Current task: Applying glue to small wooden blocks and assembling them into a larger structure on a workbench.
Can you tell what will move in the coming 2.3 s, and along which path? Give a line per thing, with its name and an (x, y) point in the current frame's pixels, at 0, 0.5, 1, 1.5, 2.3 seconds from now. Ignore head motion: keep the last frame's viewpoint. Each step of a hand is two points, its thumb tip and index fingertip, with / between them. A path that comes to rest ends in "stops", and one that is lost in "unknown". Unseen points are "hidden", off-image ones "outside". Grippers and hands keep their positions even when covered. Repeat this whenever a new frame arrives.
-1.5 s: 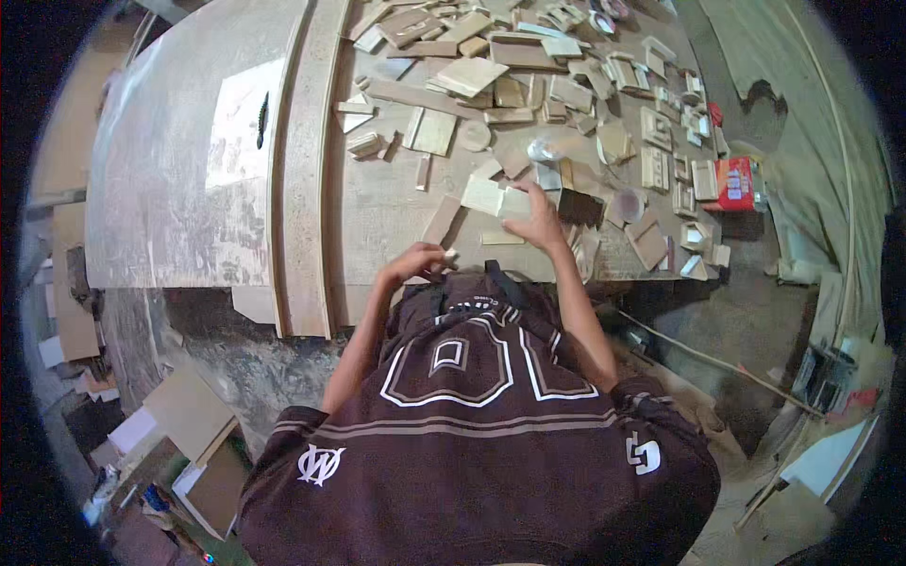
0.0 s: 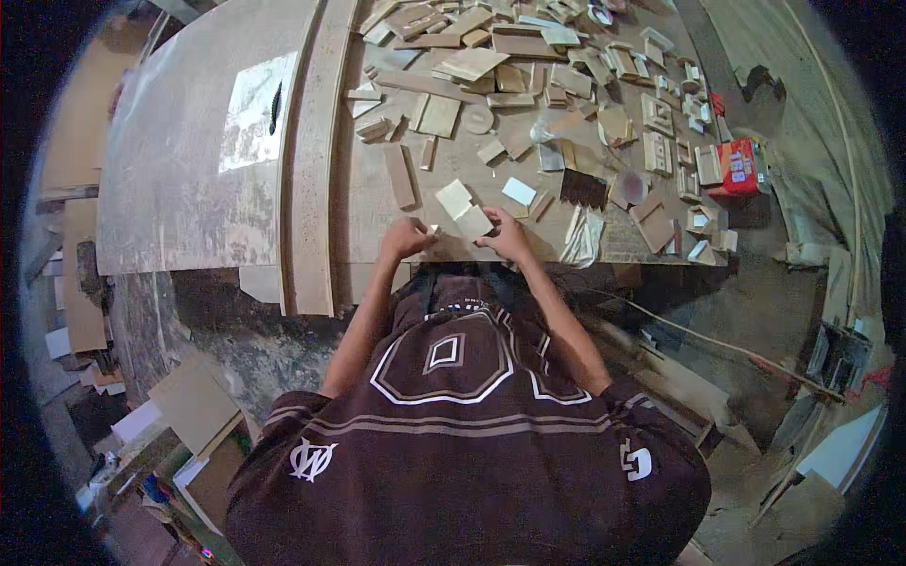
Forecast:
pale wooden panel assembly: (464, 209) (457, 194) stops
small pale wooden block: (433, 229) (442, 226) (442, 222) (441, 206) (469, 199)
left hand: (435, 238)/(422, 239) (446, 235)/(433, 201) (446, 229)/(444, 195) (442, 218)/(433, 187) (439, 182)/(433, 176)
right hand: (479, 242)/(482, 208) (469, 203)/(466, 186) (460, 191)/(464, 187) (480, 181)/(492, 186) (475, 209)/(482, 196)

